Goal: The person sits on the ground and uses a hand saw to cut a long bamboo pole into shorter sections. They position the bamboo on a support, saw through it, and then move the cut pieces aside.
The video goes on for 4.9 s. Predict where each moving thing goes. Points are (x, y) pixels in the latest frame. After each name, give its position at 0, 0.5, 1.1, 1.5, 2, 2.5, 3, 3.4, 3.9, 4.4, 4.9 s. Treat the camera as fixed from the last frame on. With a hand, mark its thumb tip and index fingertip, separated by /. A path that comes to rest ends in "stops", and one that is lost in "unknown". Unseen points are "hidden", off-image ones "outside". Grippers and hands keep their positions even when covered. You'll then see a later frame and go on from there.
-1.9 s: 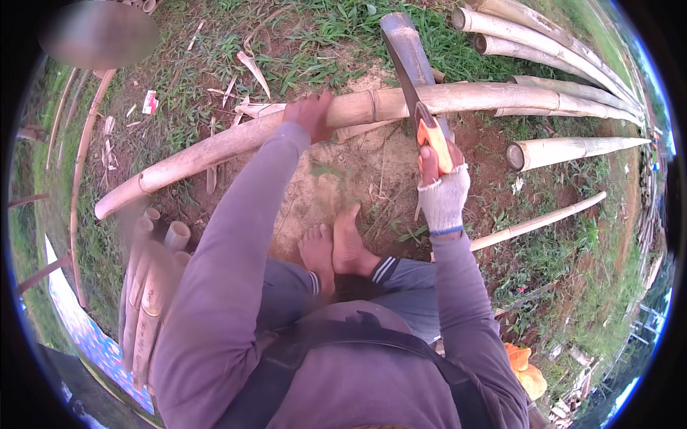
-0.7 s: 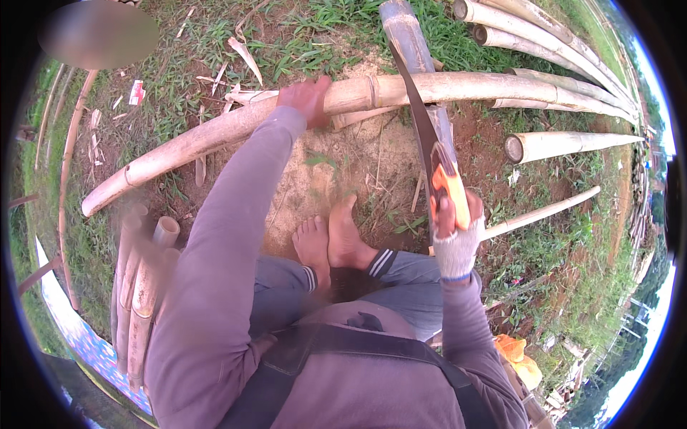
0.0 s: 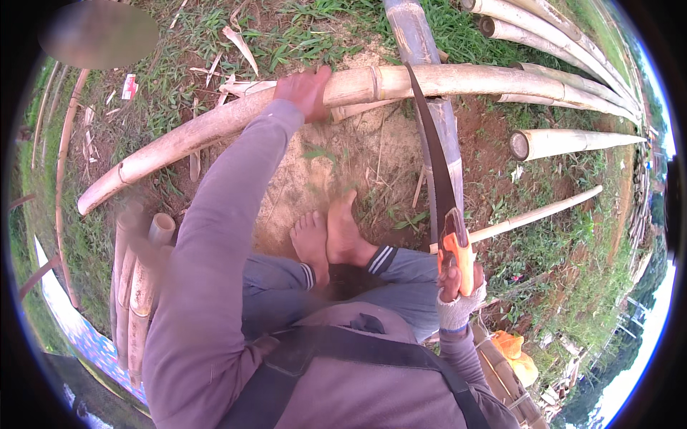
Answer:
hand saw with orange handle: (443, 193) (437, 168) (438, 177) (424, 94) (425, 93) (433, 135) (428, 101) (444, 172) (444, 173) (436, 137) (427, 94)
thick pale bamboo section: (217, 123) (216, 124) (217, 122) (217, 121) (221, 119) (227, 117) (231, 118) (224, 122) stops
thick weathered bamboo pole: (528, 83) (529, 81) (528, 82) (538, 84) (541, 89) (540, 86) (534, 83) (530, 82) (529, 80) (533, 82) (537, 87)
left hand: (323, 113)/(321, 79) (322, 113)/(320, 78) (324, 113)/(321, 79) (325, 110)/(322, 74) (327, 112)/(322, 77) (349, 110)/(346, 64) (371, 105)/(366, 73) stops
right hand: (452, 252)/(451, 252) (448, 222)/(448, 225) (444, 232)/(448, 230) (438, 146)/(441, 153) (431, 135)/(439, 138) (437, 206)/(457, 182) (448, 143)/(461, 124) (462, 235)/(475, 207) (462, 236)/(475, 209) (458, 189)/(471, 167) (443, 144)/(453, 125)

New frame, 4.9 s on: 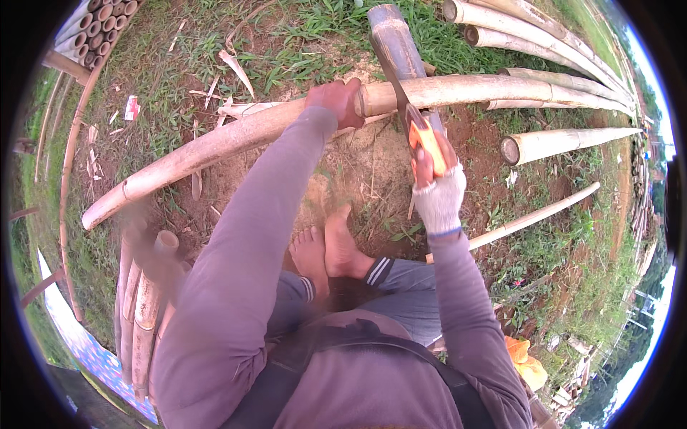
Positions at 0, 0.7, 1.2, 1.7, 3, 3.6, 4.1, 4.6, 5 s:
hand saw with orange handle: (408, 109) (423, 195) (418, 174) (416, 146) (429, 185) (419, 151) (411, 130) (411, 120) (418, 160)
left hand: (359, 123)/(352, 91) (356, 125)/(348, 93) (357, 122)/(349, 89) (357, 123)/(348, 89) (368, 121)/(363, 94) (371, 120)/(367, 94) (372, 121)/(367, 96) (374, 120)/(369, 94) (367, 119)/(363, 94)
right hand: (425, 155)/(435, 137) (432, 251)/(451, 227) (427, 229)/(445, 206) (421, 196)/(437, 175) (441, 242)/(459, 213) (433, 199)/(445, 177) (427, 174)/(438, 152) (424, 162)/(439, 142) (430, 206)/(445, 182)

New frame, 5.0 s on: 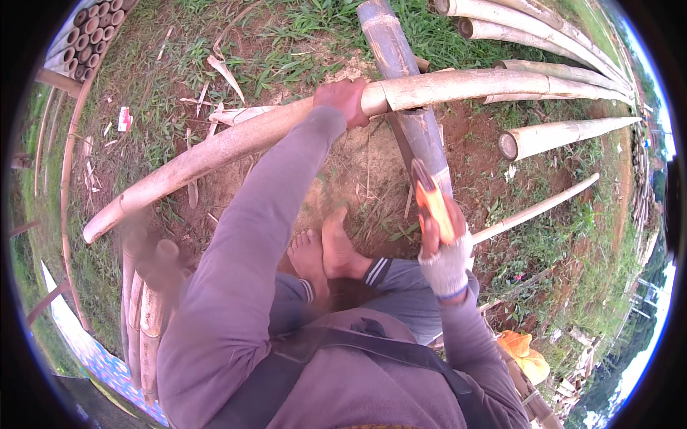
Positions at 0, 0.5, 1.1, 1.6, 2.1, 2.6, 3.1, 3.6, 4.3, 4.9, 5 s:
hand saw with orange handle: (413, 163) (409, 161) (393, 106) (390, 112) (386, 110) (387, 111) (383, 111) (383, 109) (397, 193) stops
thick pale bamboo section: (221, 147) (224, 146) (220, 144) (214, 147) (212, 147) (213, 147) (213, 148) (212, 146) (198, 153) (185, 159) (172, 167)
thick weathered bamboo pole: (513, 83) (514, 85) (521, 86) (515, 84) (509, 84) (494, 83) (492, 83) (489, 84) (470, 80) stops
left hand: (362, 119)/(357, 94) (363, 123)/(356, 95) (363, 122)/(357, 88) (362, 122)/(357, 85) (360, 123)/(351, 93) (359, 122)/(351, 90) (363, 120)/(354, 86) (359, 122)/(350, 87) (349, 121)/(344, 90) (346, 111)/(347, 91) (346, 109)/(346, 87)
right hand: (426, 211)/(441, 185) (417, 213)/(434, 188) (402, 159)/(419, 138) (399, 169)/(418, 148) (395, 166)/(412, 146) (393, 168)/(412, 149) (391, 158)/(408, 141) (392, 162)/(408, 143) (406, 250)/(424, 224) (399, 253)/(420, 230) (404, 254)/(427, 231)

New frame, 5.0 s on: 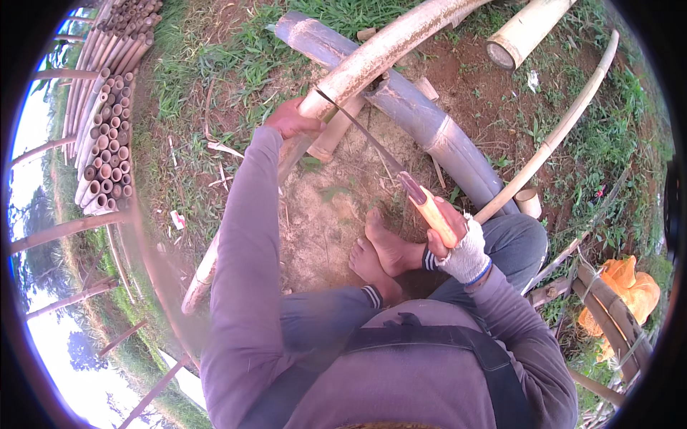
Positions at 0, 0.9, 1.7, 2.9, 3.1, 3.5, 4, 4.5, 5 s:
hand saw with orange handle: (397, 169) (373, 142) (392, 180) (392, 180) (392, 180) (396, 173) (394, 173) (387, 165) (391, 167)
thick pale bamboo section: (218, 242) hidden (248, 248) (280, 408) (294, 399) (335, 380) hidden hidden hidden
left hand: (321, 124)/(315, 103) (332, 137)/(311, 107) (318, 253)/(277, 188) (294, 404)/(274, 393) (296, 394)/(286, 385) (233, 337)/(233, 335) (277, 202)/(279, 182) (291, 185)/(280, 157) (354, 103)/(338, 66)
right hand: (430, 233)/(439, 199) (398, 184)/(403, 152) (346, 167)/(346, 132) (293, 214)/(292, 195) (390, 158)/(392, 144) (434, 202)/(435, 192) (435, 223)/(437, 213) (423, 231)/(427, 223) (421, 227)/(429, 220)

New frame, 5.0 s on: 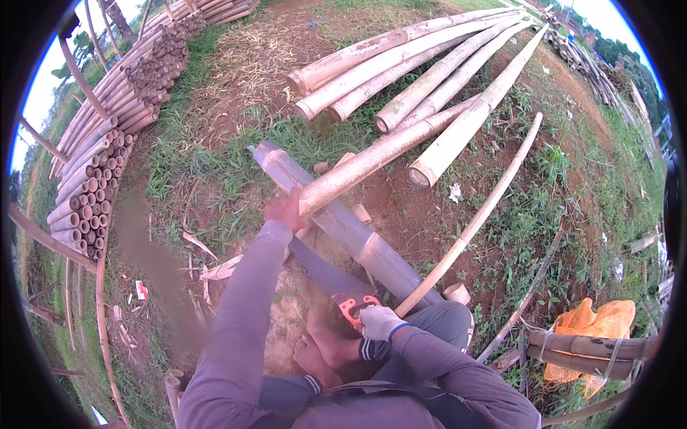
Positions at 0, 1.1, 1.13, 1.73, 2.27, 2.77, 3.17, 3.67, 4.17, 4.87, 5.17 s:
thick weathered bamboo pole: (370, 160) (263, 246) (265, 244) (236, 263) (240, 259) (231, 213) (41, 216) (166, 217) (256, 244) (234, 262) (234, 262)
thin bamboo measuring stick: (485, 212) (485, 212) (485, 212) (485, 212) (485, 212) (485, 212) (485, 212) (485, 212) (485, 212) (467, 201) (409, 161)
left hand: (303, 225)/(294, 195) (174, 353)/(143, 320) (179, 347)/(149, 315) (231, 310)/(214, 282) (215, 303)/(189, 278) (216, 256)/(198, 223) unknown
right hand: (358, 328)/(365, 323) (224, 291)/(230, 290) (226, 300)/(233, 297) (395, 299)/(397, 290) (408, 283)/(414, 274) (392, 291)/(399, 279) (388, 291)/(393, 279) (358, 229)/(376, 201) (417, 215)/(437, 201) (436, 231)/(435, 235) (389, 250)/(398, 250)

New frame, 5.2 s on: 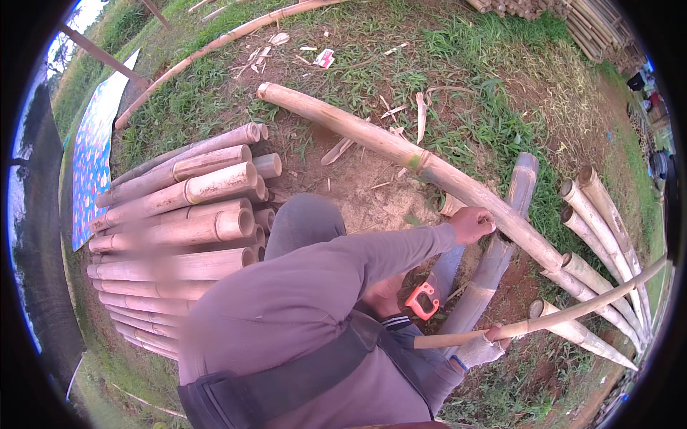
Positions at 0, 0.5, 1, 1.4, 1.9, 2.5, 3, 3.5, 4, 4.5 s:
hand saw with orange handle: (444, 270) (444, 270) (444, 270) (444, 270) (444, 270) (444, 270) (435, 261) (474, 350) (535, 310) (537, 295)
thick weathered bamboo pole: (435, 169) (435, 169) (435, 169) (435, 169) (435, 169) (456, 191) (467, 191) (486, 201) (494, 206) (494, 205)
thin bamboo measuring stick: (564, 315) (452, 144) (395, 153) (404, 164) (424, 168) (463, 184) (472, 192) (490, 204) (500, 208) (501, 209)
left hand: (492, 227)/(490, 226) (463, 143)/(466, 158) (414, 155)/(410, 165) (425, 165)/(422, 171) (437, 178)/(430, 187) (463, 219)/(496, 199) (470, 228)/(504, 203) (502, 242)/(530, 228) (506, 243)/(541, 238) (507, 243)/(541, 240)
right hand: (503, 323)/(499, 327) (464, 308)/(475, 291) (502, 244)/(510, 229) (504, 248)/(512, 231) (508, 238)/(516, 224) (500, 230)/(511, 221) (399, 309)/(407, 302) (463, 394)/(461, 391) (509, 347)/(514, 343) (516, 333)/(516, 332)

